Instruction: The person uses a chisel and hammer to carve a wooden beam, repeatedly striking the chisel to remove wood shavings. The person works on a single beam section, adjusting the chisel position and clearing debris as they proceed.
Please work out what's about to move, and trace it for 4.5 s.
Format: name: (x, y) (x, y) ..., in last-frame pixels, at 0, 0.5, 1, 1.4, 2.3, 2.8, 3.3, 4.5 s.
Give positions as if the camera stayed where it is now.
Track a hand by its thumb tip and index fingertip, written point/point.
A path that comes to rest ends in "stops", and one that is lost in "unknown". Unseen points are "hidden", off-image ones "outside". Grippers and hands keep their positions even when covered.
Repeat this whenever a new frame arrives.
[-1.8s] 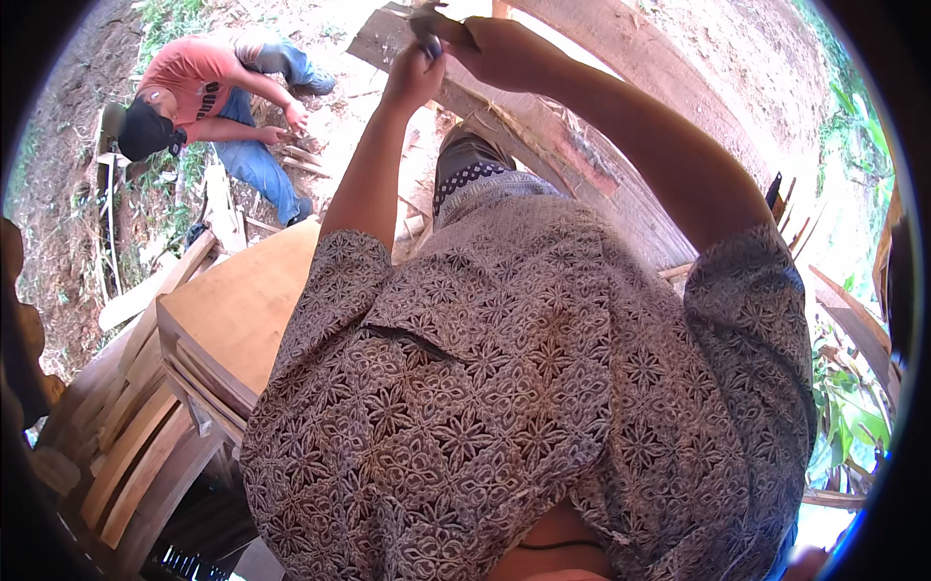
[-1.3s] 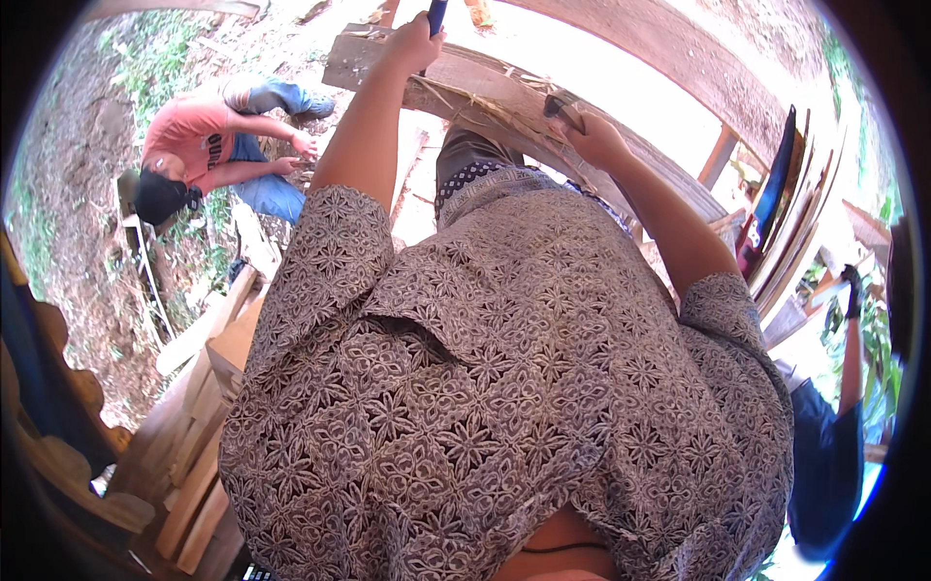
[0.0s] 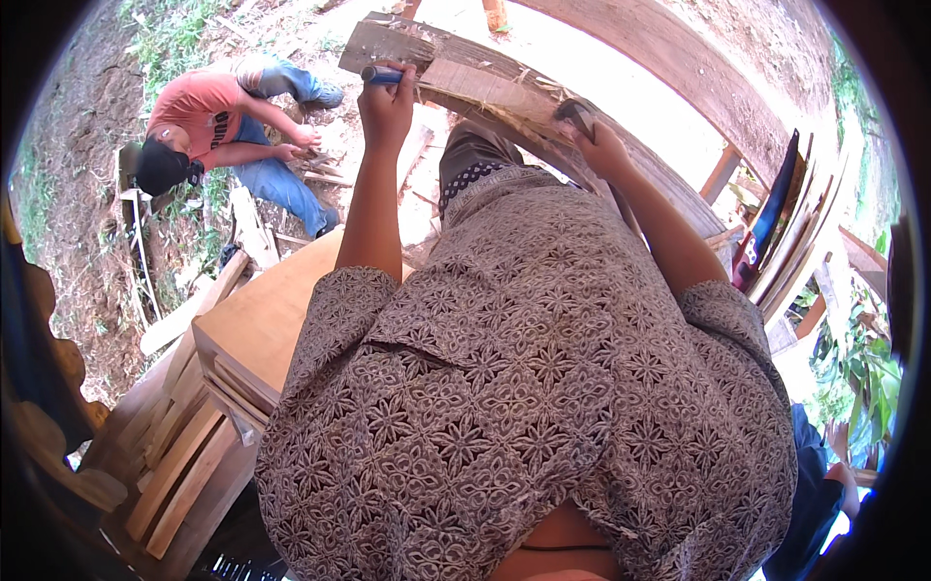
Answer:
blue-handled chisel: (394, 78) (404, 79) (393, 77) (410, 70) (458, 28) (406, 54) (382, 139) (426, 93)
claw hammer: (580, 121) (576, 125) (548, 81) (372, 53) (576, 95) (576, 122) stops
left hand: (410, 72)/(400, 71) (420, 74)/(410, 69) (407, 73)/(399, 70) (426, 73)/(416, 74) (467, 40)/(450, 31) (420, 52)/(413, 49) (385, 133)/(378, 133) (449, 86)/(439, 87)
right hand: (570, 130)/(579, 133) (568, 134)/(577, 137) (538, 93)/(535, 82) (385, 66)/(397, 51) (573, 106)/(563, 86) (565, 137)/(574, 134) stops

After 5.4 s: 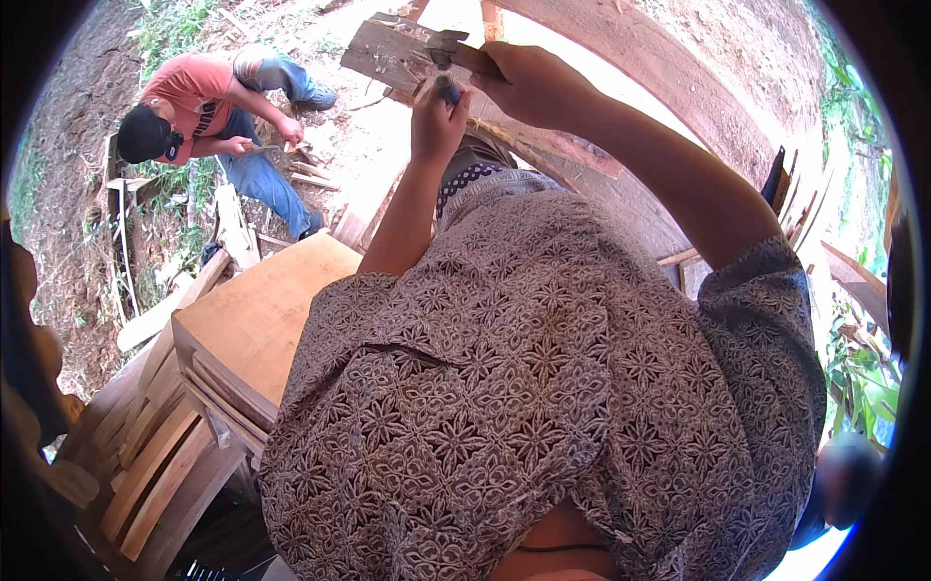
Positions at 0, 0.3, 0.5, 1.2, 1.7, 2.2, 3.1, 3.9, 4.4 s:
blue-handled chisel: (451, 94) (449, 91) (451, 95) (429, 167) (424, 123) (451, 99) (461, 93) (441, 156) (469, 91)
claw hammer: (465, 55) (457, 53) (463, 71) (553, 124) (545, 141) (559, 151) (449, 50) (561, 124) (563, 119)
left hand: (468, 93)/(458, 91) (466, 93)/(456, 92) (467, 98)/(457, 97) (443, 155)/(442, 148) (435, 111)/(437, 108) (473, 95)/(465, 98) (482, 95)/(470, 92) (449, 150)/(446, 142) (491, 94)/(479, 95)
right hand: (466, 75)/(480, 68) (458, 71)/(471, 65) (467, 78)/(481, 73) (542, 139)/(552, 134) (537, 155)/(547, 152) (553, 163)/(560, 159) (459, 70)/(469, 62) (555, 136)/(565, 136) (553, 133)/(564, 131)

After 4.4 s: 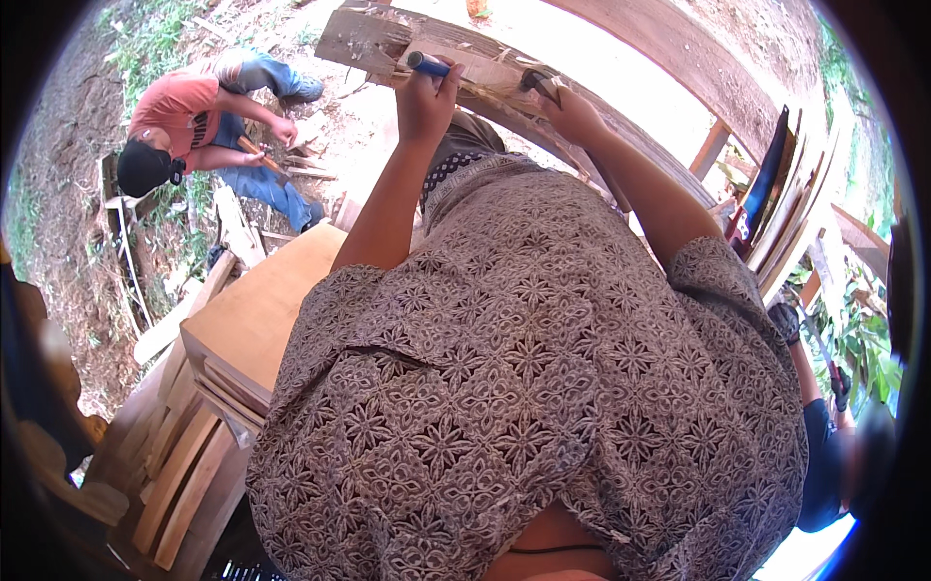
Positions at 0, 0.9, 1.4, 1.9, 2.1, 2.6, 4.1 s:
blue-handled chisel: (439, 70) (422, 77) (443, 50) (466, 40) (465, 43) (460, 42) (507, 59)
claw hammer: (544, 89) (421, 37) (454, 7) (531, 36) (545, 115) (534, 116) (590, 120)
left hand: (462, 70)/(451, 72) (441, 77)/(434, 77) (463, 56)/(448, 53) (481, 46)/(461, 45) (482, 46)/(462, 48) (487, 17)/(483, 17) (541, 51)/(520, 66)
right hand: (535, 103)/(547, 101) (421, 51)/(438, 43) (463, 22)/(475, 19) (520, 57)/(535, 64) (540, 116)/(546, 127) (524, 125)/(536, 134) (578, 123)/(585, 134)

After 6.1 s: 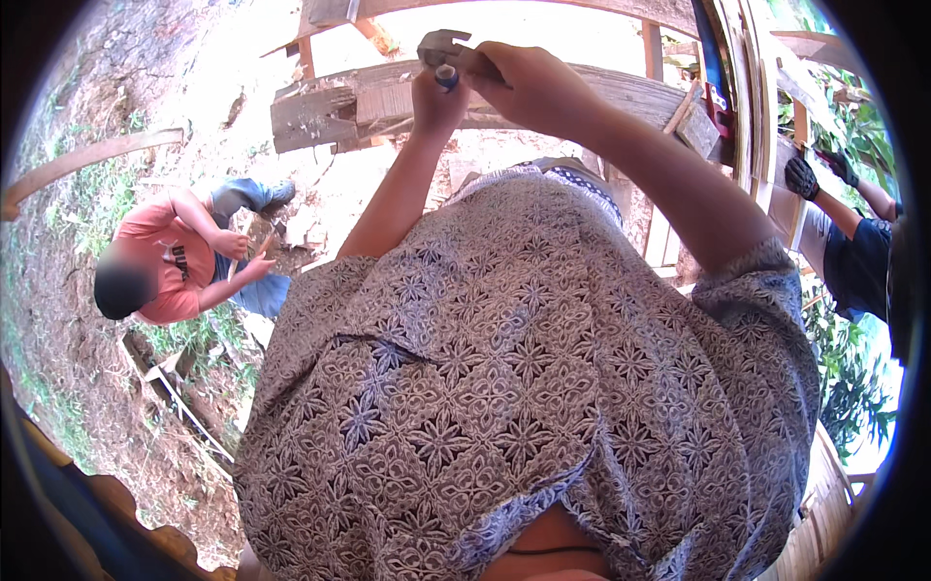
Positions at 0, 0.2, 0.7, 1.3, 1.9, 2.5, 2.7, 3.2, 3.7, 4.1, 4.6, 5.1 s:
blue-handled chisel: (447, 78) (450, 81) (442, 55) (402, 61) (427, 133) (488, 164) (469, 149) (399, 81) (432, 71) (442, 70) (451, 70) (467, 60)
claw hammer: (463, 57) (472, 63) (545, 82) (534, 87) (542, 85) (538, 76) (540, 74) (552, 76) (551, 74) (552, 73) (555, 66) (501, 41)
short pale wooden block: (404, 97) (404, 97) (404, 97) (404, 97) (475, 95) (470, 90) (469, 93) (471, 69) (490, 68) stops
left hand: (461, 68)/(459, 74) (467, 64)/(464, 66) (464, 38)/(460, 62) (401, 21)/(402, 35) (442, 102)/(444, 123) (525, 187)/(503, 185) (492, 122)/(481, 140) (419, 53)/(424, 78) (456, 54)/(456, 77) (474, 56)/(462, 79) (483, 61)/(470, 79) (495, 47)/(496, 50)
right hand: (456, 75)/(470, 67) (464, 78)/(483, 73) (534, 93)/(548, 100) (524, 99)/(534, 106) (535, 98)/(547, 105) (529, 88)/(543, 91) (528, 85)/(543, 91) (542, 85)/(552, 90) (540, 82)/(551, 92) (547, 86)/(552, 93) (542, 75)/(556, 86) (504, 61)/(520, 54)

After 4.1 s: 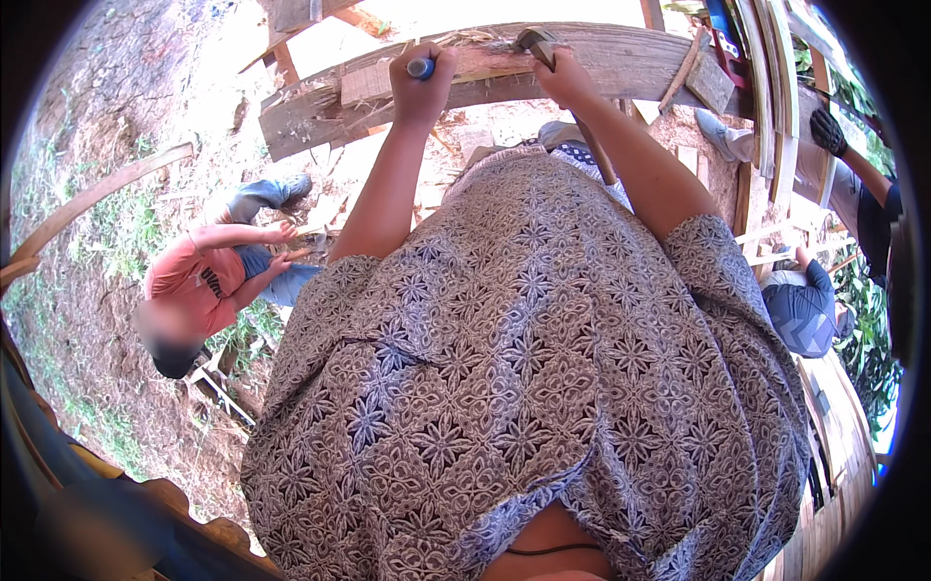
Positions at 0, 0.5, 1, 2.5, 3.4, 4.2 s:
blue-handled chisel: (423, 68) (433, 66) (448, 52) (432, 22) (456, 56) (472, 73)
claw hammer: (541, 51) (541, 44) (468, 36) (548, 59) (554, 51) (553, 41)
left hand: (452, 50)/(445, 73) (462, 53)/(454, 72) (474, 36)/(476, 39) outside/(437, 1) (484, 44)/(470, 65) (494, 62)/(485, 73)
right hand: (538, 64)/(545, 70) (529, 56)/(546, 63) (474, 56)/(490, 45) (542, 72)/(550, 69) (545, 63)/(550, 61) (544, 64)/(549, 70)

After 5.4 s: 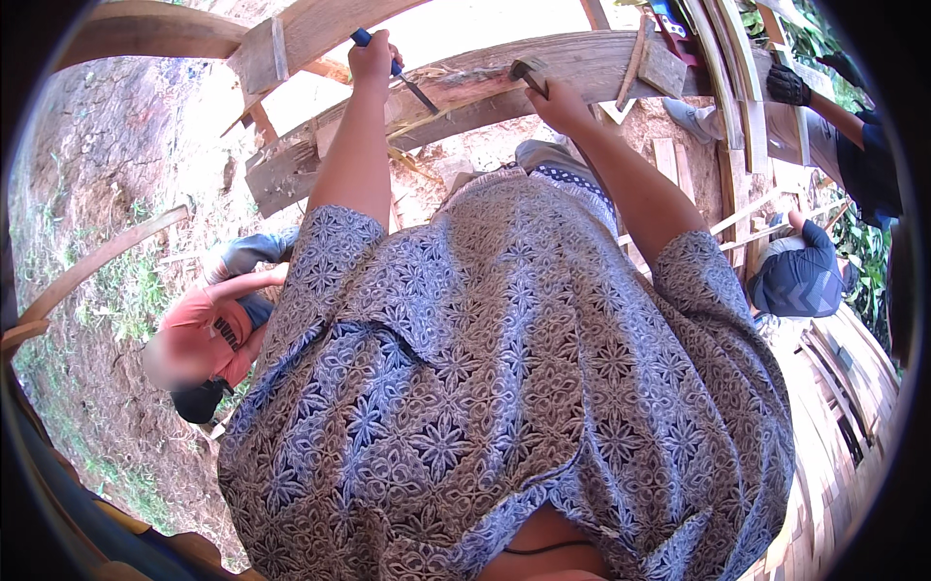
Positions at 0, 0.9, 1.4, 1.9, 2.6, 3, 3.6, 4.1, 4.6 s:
blue-handled chisel: (394, 68) (421, 96) (437, 103) (440, 101) (423, 58) (410, 66) (428, 104) (435, 121) (432, 119)
claw hammer: (532, 80) (538, 74) (536, 75) (478, 92) (540, 73) (536, 85) (545, 73) (539, 66) (536, 68)
left hand: (388, 33)/(389, 47) (450, 79)/(440, 97) (461, 88)/(447, 104) (466, 86)/(466, 80) (434, 23)/(428, 36) (412, 26)/(406, 37) (461, 98)/(446, 102) (462, 120)/(453, 112) (458, 115)/(454, 108)
right hand: (526, 90)/(540, 98) (530, 84)/(544, 92) (524, 85)/(541, 93) (467, 118)/(487, 109) (530, 84)/(544, 91) (531, 99)/(542, 104) (535, 82)/(546, 92) (528, 76)/(540, 86) (527, 80)/(533, 88)

